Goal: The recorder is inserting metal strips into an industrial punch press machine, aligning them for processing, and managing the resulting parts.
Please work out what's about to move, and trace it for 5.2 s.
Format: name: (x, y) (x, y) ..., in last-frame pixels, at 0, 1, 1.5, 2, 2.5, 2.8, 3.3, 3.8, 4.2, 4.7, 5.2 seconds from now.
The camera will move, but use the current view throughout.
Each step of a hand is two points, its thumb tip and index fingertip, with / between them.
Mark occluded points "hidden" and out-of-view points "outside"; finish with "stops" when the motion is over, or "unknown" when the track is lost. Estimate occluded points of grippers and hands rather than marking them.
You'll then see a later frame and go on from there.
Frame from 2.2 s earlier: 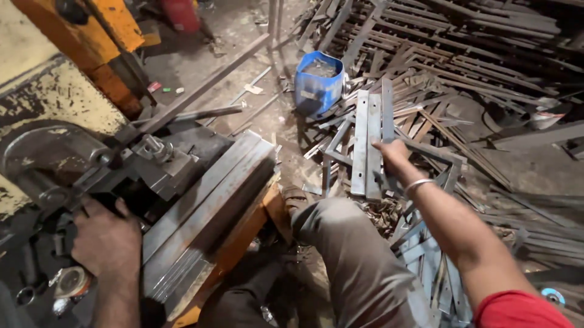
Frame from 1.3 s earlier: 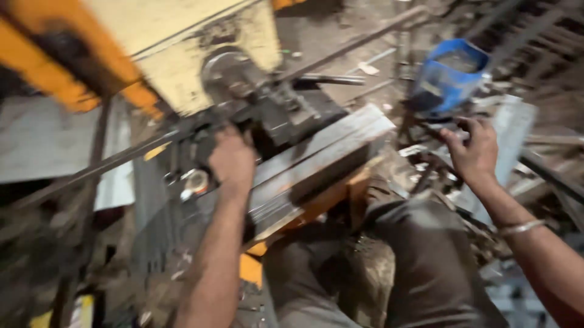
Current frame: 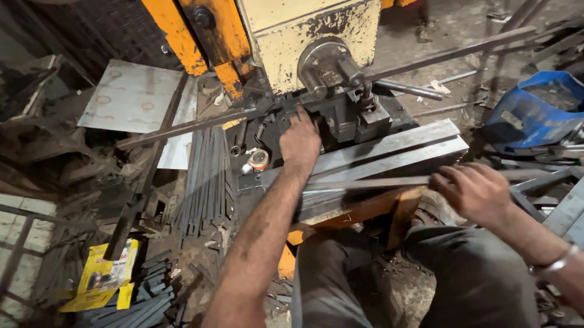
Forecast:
flat steel strip: (429, 180) (469, 97) (432, 76) (403, 73) (386, 75) (384, 72) (386, 73) (389, 74) (388, 72) (379, 75) (377, 78)
left hand: (317, 120)/(296, 104) (314, 120)/(297, 102) (313, 122)/(297, 103) (312, 121)/(296, 100) (314, 122)/(291, 101) (314, 121)/(287, 100) (314, 123)/(287, 102) (316, 124)/(288, 101) (317, 123)/(291, 104) (316, 121)/(298, 121) (318, 120)/(294, 96)
right hand: (434, 185)/(434, 176) (475, 116)/(482, 102) (459, 84)/(456, 68) (401, 91)/(397, 70) (384, 90)/(383, 71) (386, 88)/(387, 66) (388, 86)/(391, 64) (394, 88)/(395, 66) (394, 85)/(395, 64) (377, 88)/(380, 63) (378, 82)/(375, 69)

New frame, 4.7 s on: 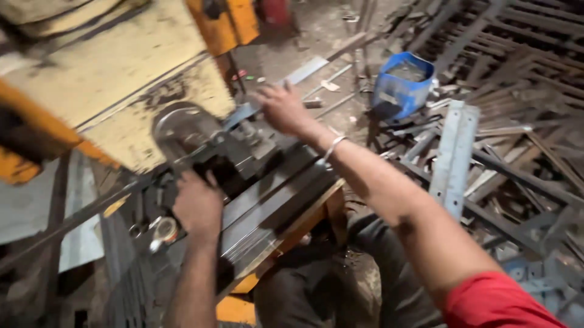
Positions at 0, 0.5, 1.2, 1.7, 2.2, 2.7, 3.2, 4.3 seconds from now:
flat steel strip: (255, 104) (255, 106) (381, 37) (324, 69) (267, 96) (262, 98) stops
left hand: (212, 171)/(193, 178) (213, 169)/(176, 155) (206, 175)/(178, 165) (205, 176)/(173, 161) (203, 174)/(171, 161) (203, 173)/(171, 162) (203, 173)/(165, 164) (207, 174)/(172, 163)
right hand: (261, 115)/(252, 92) (260, 109)/(252, 97) (376, 41)/(378, 31) (324, 62)/(326, 63) (259, 96)/(267, 101) (265, 91)/(268, 98) (264, 95)/(268, 99) (260, 97)/(276, 94)

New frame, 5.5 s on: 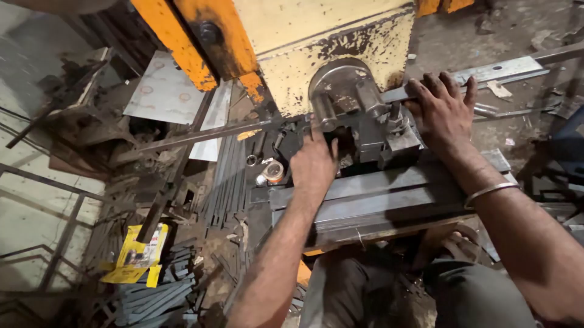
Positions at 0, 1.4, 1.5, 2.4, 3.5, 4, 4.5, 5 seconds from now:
flat steel strip: (424, 86) (431, 85) (431, 86) outside outside outside hidden hidden
flat steel strip: (388, 181) (388, 181) (388, 181) (388, 181) (388, 181) (388, 181) (384, 171) (443, 178)
left hand: (337, 140)/(309, 115) (339, 138)/(314, 116) (339, 138)/(314, 116) (334, 139)/(310, 117) (333, 137)/(311, 109) (337, 140)/(318, 123) (336, 136)/(312, 114) (335, 137)/(307, 112)
right hand: (406, 105)/(414, 84) (422, 96)/(420, 74) (427, 90)/(427, 70) outside outside outside (397, 192)/(402, 163) (464, 199)/(456, 169)

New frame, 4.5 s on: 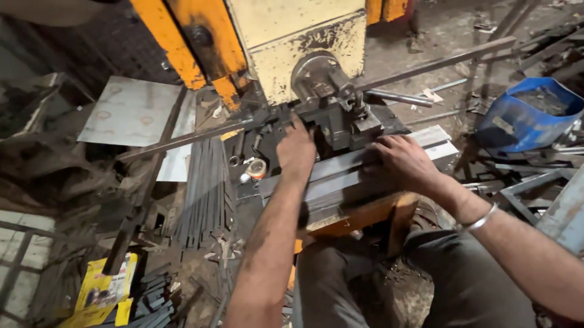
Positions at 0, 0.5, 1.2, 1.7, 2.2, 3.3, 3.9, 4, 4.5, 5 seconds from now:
flat steel strip: (356, 159) (404, 161) (489, 127) (461, 97) (396, 86) (378, 85) (375, 86) (374, 85) (374, 87) (379, 86)
right hand: (371, 168)/(371, 143) (422, 169)/(413, 147) (522, 147)/(530, 136) (452, 108)/(464, 89) (395, 94)/(400, 78) (377, 93)/(375, 78) (371, 96)/(375, 77) (369, 95)/(374, 77) (368, 95)/(376, 75) (372, 96)/(380, 77)

